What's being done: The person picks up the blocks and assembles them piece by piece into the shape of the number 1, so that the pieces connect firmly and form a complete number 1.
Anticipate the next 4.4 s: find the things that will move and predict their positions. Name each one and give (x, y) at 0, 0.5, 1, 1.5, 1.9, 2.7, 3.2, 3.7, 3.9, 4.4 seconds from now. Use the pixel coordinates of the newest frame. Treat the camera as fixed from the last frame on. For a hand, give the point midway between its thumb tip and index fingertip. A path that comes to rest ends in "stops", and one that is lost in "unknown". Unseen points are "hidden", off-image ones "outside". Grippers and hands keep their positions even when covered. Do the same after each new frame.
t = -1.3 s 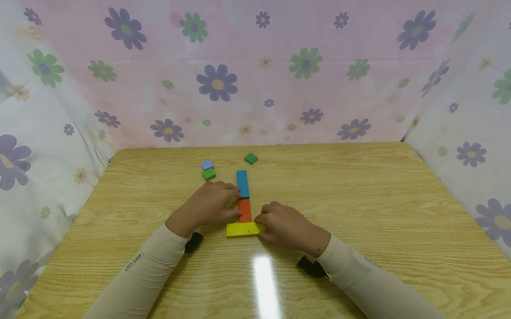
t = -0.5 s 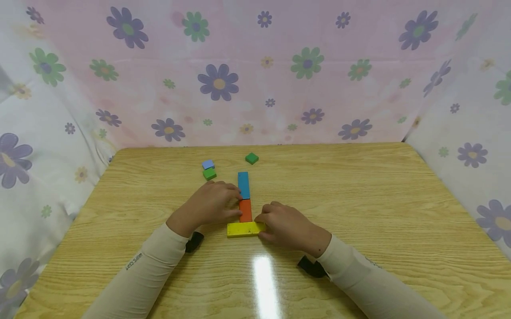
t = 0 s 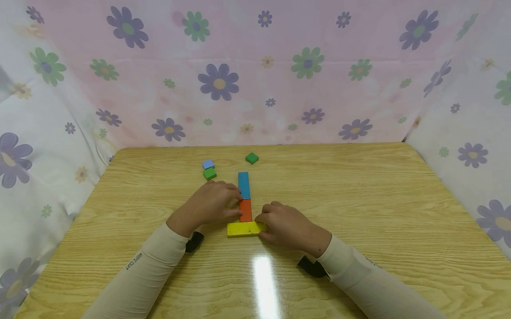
right hand: (263, 232) (264, 232) (263, 232) (263, 231) (267, 218) (264, 196) (259, 181) (255, 171) stops

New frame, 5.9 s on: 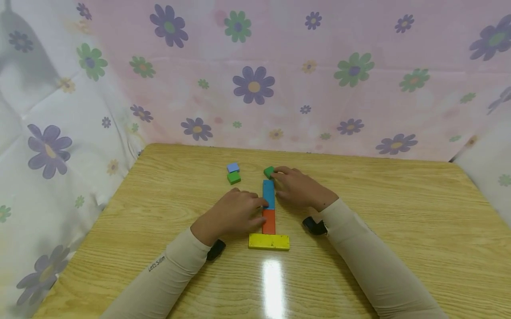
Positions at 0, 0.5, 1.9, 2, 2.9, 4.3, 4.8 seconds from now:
left hand: (272, 215) (271, 215) (272, 214) (272, 214) (272, 213) (243, 186) (246, 189)

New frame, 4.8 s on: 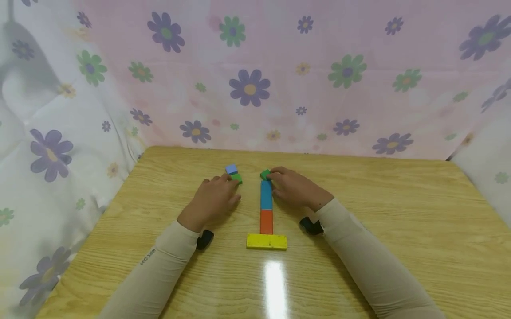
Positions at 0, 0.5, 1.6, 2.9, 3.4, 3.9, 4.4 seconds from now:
light green square block: (236, 179) (247, 179) (254, 180) stops
left hand: (243, 190) (255, 190) (259, 190) (251, 182) (252, 182) (247, 178) (247, 179)

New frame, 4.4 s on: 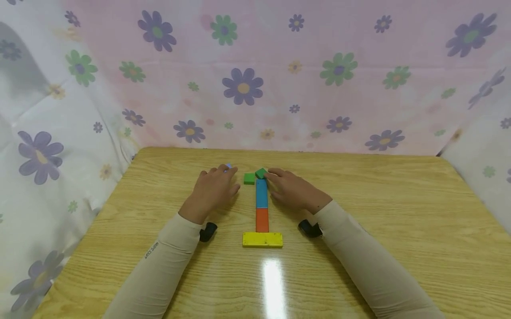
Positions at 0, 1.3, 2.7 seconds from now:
lavender square block: (227, 167) (227, 169) (237, 180)
left hand: (242, 177) (235, 179) (243, 191)
right hand: (271, 184) (272, 184) (271, 227)

